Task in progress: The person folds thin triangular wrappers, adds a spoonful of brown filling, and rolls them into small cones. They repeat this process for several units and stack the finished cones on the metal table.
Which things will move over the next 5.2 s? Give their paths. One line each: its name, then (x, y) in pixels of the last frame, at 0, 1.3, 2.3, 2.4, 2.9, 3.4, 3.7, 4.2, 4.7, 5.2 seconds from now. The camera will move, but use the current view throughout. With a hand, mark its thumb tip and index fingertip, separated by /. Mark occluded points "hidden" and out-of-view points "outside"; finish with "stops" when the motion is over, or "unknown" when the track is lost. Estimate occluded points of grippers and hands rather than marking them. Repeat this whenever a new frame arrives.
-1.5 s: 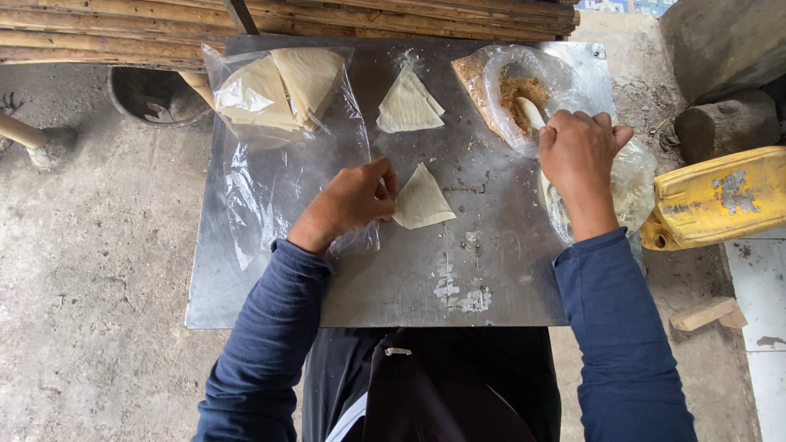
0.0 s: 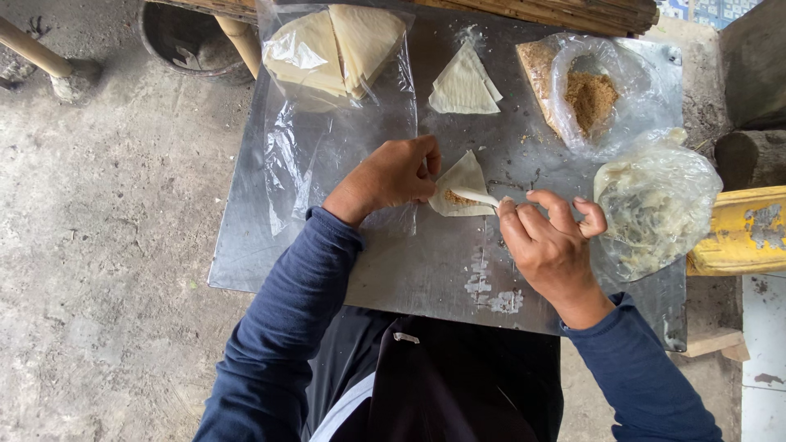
white plastic spoon: (480, 198) (609, 115) stops
left hand: (427, 189)/(428, 174) (440, 191)/(439, 172) (450, 201)/(445, 188) (451, 203)/(449, 196) (451, 206)/(451, 194) (454, 210)/(451, 190) (453, 227)/(456, 193) (458, 206)/(460, 187) (459, 201)/(458, 189) (461, 194)/(456, 182)
right hand: (506, 210)/(504, 208) (493, 219)/(493, 215) (485, 227)/(488, 210) (485, 219)/(485, 211) (485, 201)/(479, 187) (463, 211)/(462, 198) (464, 225)/(465, 202) (468, 204)/(468, 196) (472, 205)/(472, 200) (465, 217)/(473, 204)

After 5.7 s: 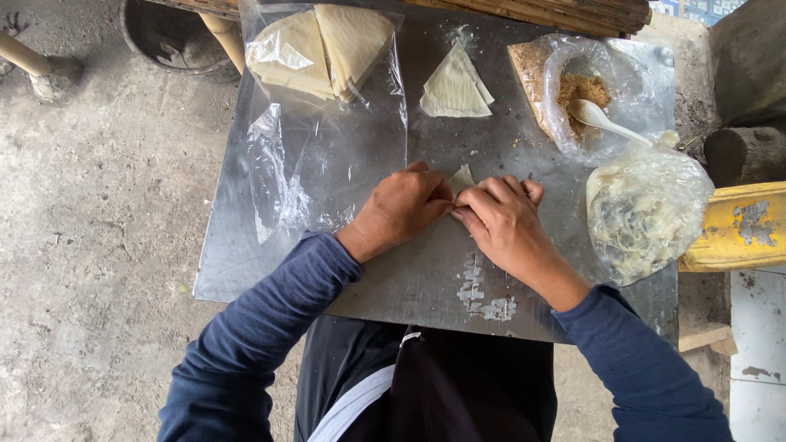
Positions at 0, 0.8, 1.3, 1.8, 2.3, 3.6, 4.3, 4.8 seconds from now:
thin triangular wrapper: (459, 188) (456, 186) (458, 181) (461, 175) (464, 169) hidden hidden hidden
thin triangular wrapper: (454, 87) (454, 87) (454, 87) (454, 87) (454, 87) (454, 87) (455, 82) (486, 66)
left hand: (447, 207)/(441, 197) (446, 189)/(441, 179) (444, 182)/(442, 173) (447, 180)/(449, 169) (445, 178)/(459, 163) (426, 91)/(414, 87) (438, 84)/(429, 88) (438, 108)/(431, 91)
right hand: (459, 213)/(464, 208) (456, 199)/(462, 180) (458, 193)/(466, 176) (469, 190)/(470, 179) (478, 189)/(469, 166) (453, 287)/(459, 272) (443, 137)/(468, 101) (508, 51)/(513, 52)

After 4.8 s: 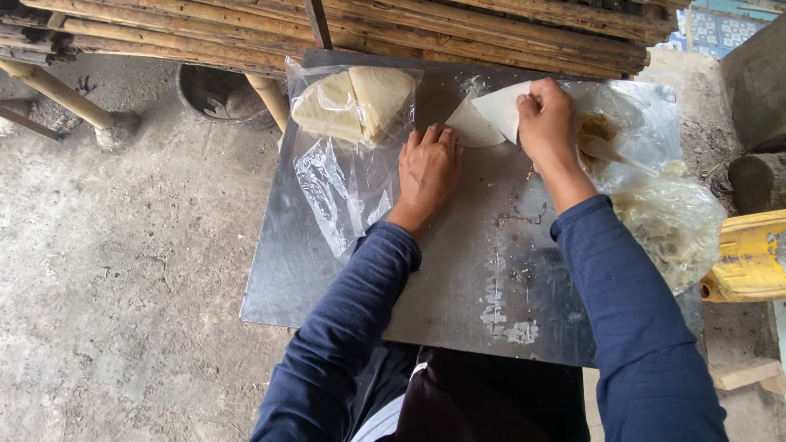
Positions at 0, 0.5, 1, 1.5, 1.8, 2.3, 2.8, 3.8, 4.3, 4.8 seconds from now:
white plastic spoon: (607, 151) (607, 151) (607, 151) (613, 139) (610, 137) (617, 145) (506, 217) (511, 213) (637, 151) (613, 155)
thin triangular wrapper: (501, 109) (491, 184) (490, 214) (501, 214) (501, 215) (496, 216) (491, 218) (490, 217) (489, 218) (497, 219)
left hand: (458, 147)/(451, 133) (467, 176)/(464, 182) (465, 215)/(459, 205) (466, 218)/(461, 207) (467, 219)/(463, 208) (464, 217)/(459, 208) (459, 221)/(457, 210) (459, 219)/(457, 208) (464, 218)/(462, 207) (474, 222)/(471, 208)
right hand: (521, 96)/(525, 96) (488, 208)/(485, 195) (505, 219)/(502, 208) (627, 159)/(632, 162) (629, 152)/(628, 159) (633, 162)/(634, 168) (528, 224)/(531, 227) (532, 220)/(535, 222) (669, 183)/(662, 188) (528, 244)/(528, 223)

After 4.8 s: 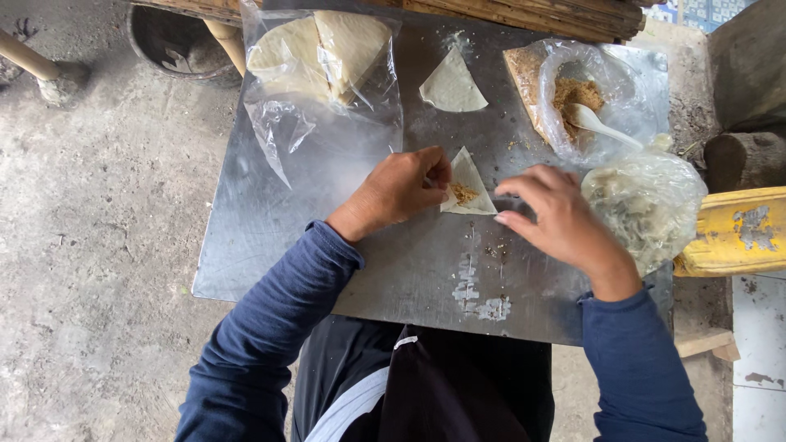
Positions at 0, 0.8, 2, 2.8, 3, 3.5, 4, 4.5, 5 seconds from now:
thin triangular wrapper: (467, 189) (458, 182) (460, 174) (461, 175) (461, 174) (462, 165) stops
left hand: (443, 193)/(441, 177) (442, 189)/(439, 177) (450, 205)/(449, 188) (450, 181)/(447, 173) (451, 178)/(447, 170) (450, 184)/(450, 177) (451, 174)/(449, 167) (454, 167)/(447, 162) (450, 157)/(444, 154)
right hand: (500, 217)/(501, 194) (476, 193)/(474, 185) (465, 210)/(463, 194) (471, 187)/(467, 176) (469, 185)/(471, 175) (460, 187)/(463, 185) (462, 182)/(464, 175) (464, 171)/(466, 169) (467, 165)/(468, 162)

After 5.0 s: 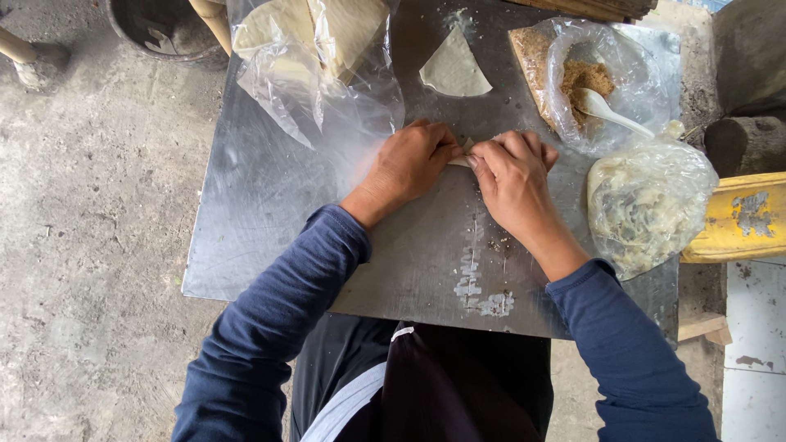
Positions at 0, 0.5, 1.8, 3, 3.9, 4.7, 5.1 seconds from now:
white plastic spoon: (607, 112) (607, 112) (607, 112) (607, 112) (601, 108) (608, 104) (472, 181)
thin triangular wrapper: (463, 157) (459, 151) (469, 115) hidden hidden hidden hidden
thin triangular wrapper: (454, 68) (454, 68) (454, 68) (476, 70) (450, 186) (448, 189) (441, 191)
left hand: (454, 150)/(448, 147) (440, 121)/(441, 125) (442, 119)/(438, 121) (462, 40)/(457, 25) (422, 180)/(414, 166) (420, 184)/(410, 166) (417, 189)/(409, 173)
right hand: (472, 159)/(472, 155) (468, 165)/(470, 150) (480, 126)/(482, 107) (422, 290)/(425, 276) (616, 128)/(623, 127) (629, 126)/(627, 135) (494, 190)/(498, 193)

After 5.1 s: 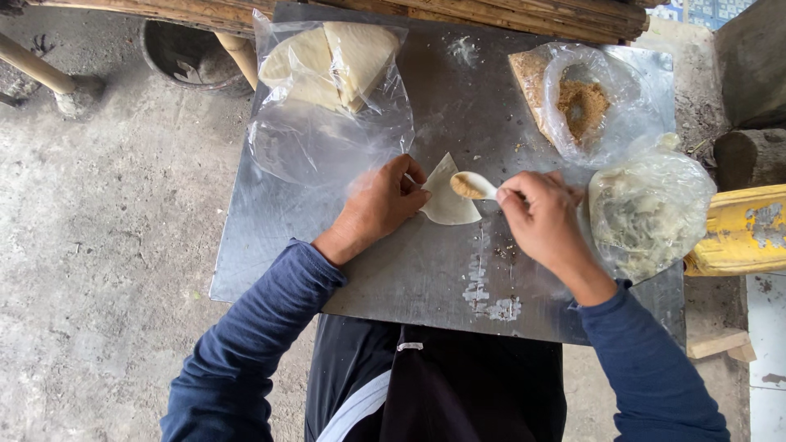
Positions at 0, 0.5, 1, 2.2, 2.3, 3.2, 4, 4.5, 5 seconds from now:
white plastic spoon: (478, 188) (451, 201) (571, 138) (603, 132) stops
thin triangular wrapper: (447, 196) (446, 191) (449, 195) (444, 185) (444, 183) (448, 182) (458, 188) stops
left hand: (425, 195)/(418, 181) (423, 194)/(417, 183) (419, 190)/(417, 181) (435, 198)/(429, 191) (433, 201)/(431, 194) (439, 226)/(442, 203) (450, 197)/(444, 189) (449, 209)/(442, 203) (450, 200)/(444, 192)
right hand: (499, 196)/(503, 199) (481, 210)/(476, 203) (598, 165)/(597, 168) (455, 215)/(448, 201) (449, 217)/(447, 203) (451, 213)/(451, 205) (461, 220)/(463, 210) (457, 219)/(465, 204) (457, 211)/(464, 201)

